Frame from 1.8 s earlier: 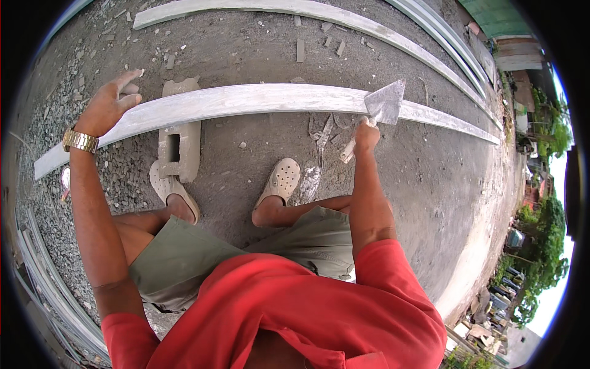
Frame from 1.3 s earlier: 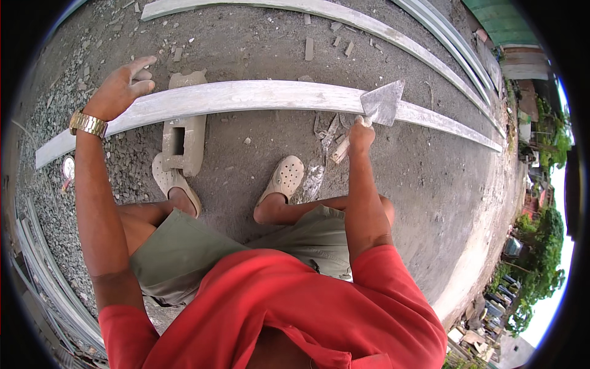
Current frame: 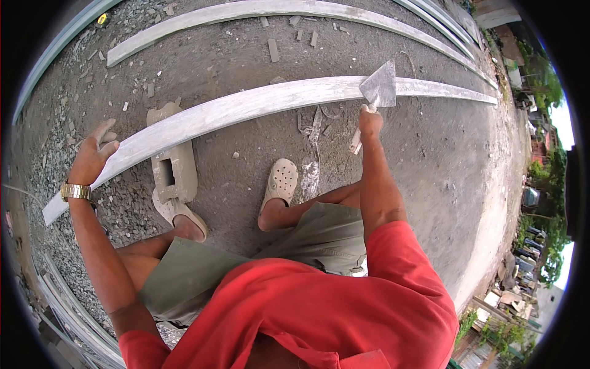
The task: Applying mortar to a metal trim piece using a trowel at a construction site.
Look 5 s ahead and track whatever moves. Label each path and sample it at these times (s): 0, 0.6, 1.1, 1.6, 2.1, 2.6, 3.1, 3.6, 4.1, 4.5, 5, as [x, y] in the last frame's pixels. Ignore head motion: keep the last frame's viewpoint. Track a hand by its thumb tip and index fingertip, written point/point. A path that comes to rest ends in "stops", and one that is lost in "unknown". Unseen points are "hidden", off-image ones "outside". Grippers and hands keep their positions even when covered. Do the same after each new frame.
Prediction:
pointed metal trowel: [377, 94] [376, 95] [344, 89] [393, 89] [396, 91] [391, 85] [385, 83] [394, 89] [375, 81] [373, 82] [370, 85]
left hand: [113, 145]/[110, 120] [145, 120]/[145, 97] [147, 128]/[147, 103] [168, 154]/[169, 113] [168, 155]/[168, 113] unknown
right hand: [362, 106]/[365, 113] [357, 107]/[358, 113] [329, 112]/[336, 115] [377, 99]/[381, 107] [382, 100]/[384, 108] [376, 97]/[380, 105] [368, 98]/[371, 104] [374, 97]/[377, 104] [361, 98]/[366, 104] [359, 102]/[365, 107] [353, 102]/[357, 107]

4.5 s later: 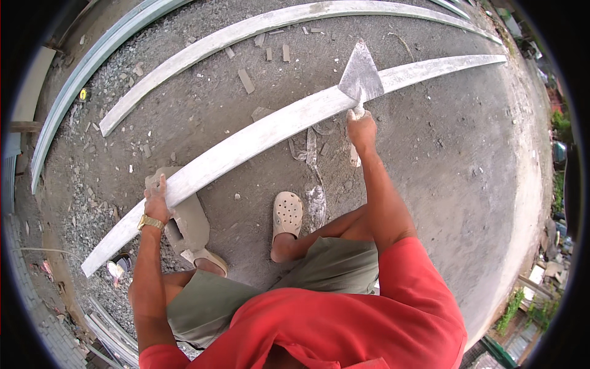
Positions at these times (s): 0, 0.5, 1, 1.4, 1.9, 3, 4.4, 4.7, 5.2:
pointed metal trowel: [360, 85] [357, 89] [336, 95] [309, 102] [393, 86] [399, 92] [401, 96] [341, 104] [387, 103]
right hand: [349, 113]/[359, 115] [342, 115]/[350, 118] [326, 127]/[337, 128] [302, 141]/[315, 140] [382, 104]/[391, 111] [382, 111]/[388, 116] [382, 112]/[385, 118] [331, 138]/[340, 138] [371, 125]/[378, 129]

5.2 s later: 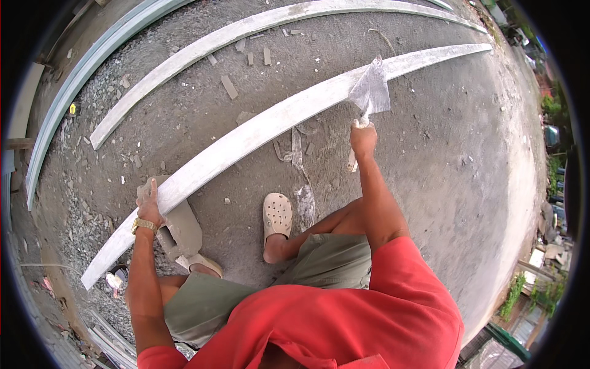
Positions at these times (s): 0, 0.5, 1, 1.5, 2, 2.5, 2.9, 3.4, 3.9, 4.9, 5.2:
pointed metal trowel: [370, 98] [373, 91] [369, 90] [364, 92] [360, 91] [310, 102] [355, 89] [323, 103] [370, 90] [325, 97] [344, 88]
right hand: [354, 121]/[363, 124] [353, 112]/[359, 116] [350, 111]/[356, 115] [345, 113]/[352, 117] [342, 112]/[349, 117] [303, 136]/[314, 136] [352, 116]/[362, 118] [319, 138]/[330, 136] [356, 111]/[363, 117] [322, 133]/[333, 132] [341, 120]/[351, 120]

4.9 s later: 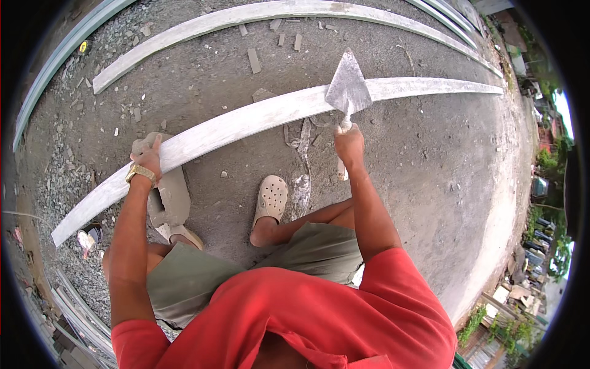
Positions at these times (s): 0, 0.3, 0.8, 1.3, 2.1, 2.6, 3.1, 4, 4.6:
pointed metal trowel: [348, 95] [368, 91] [344, 92] [316, 99] [359, 94] [390, 90] [402, 94] [396, 91] [344, 93]
right hand: [337, 128]/[346, 130] [357, 120]/[366, 122] [346, 126]/[356, 125] [312, 136]/[321, 136] [351, 121]/[354, 126] [381, 115]/[389, 118] [388, 111]/[390, 117] [381, 107]/[386, 113] [326, 124]/[335, 127]

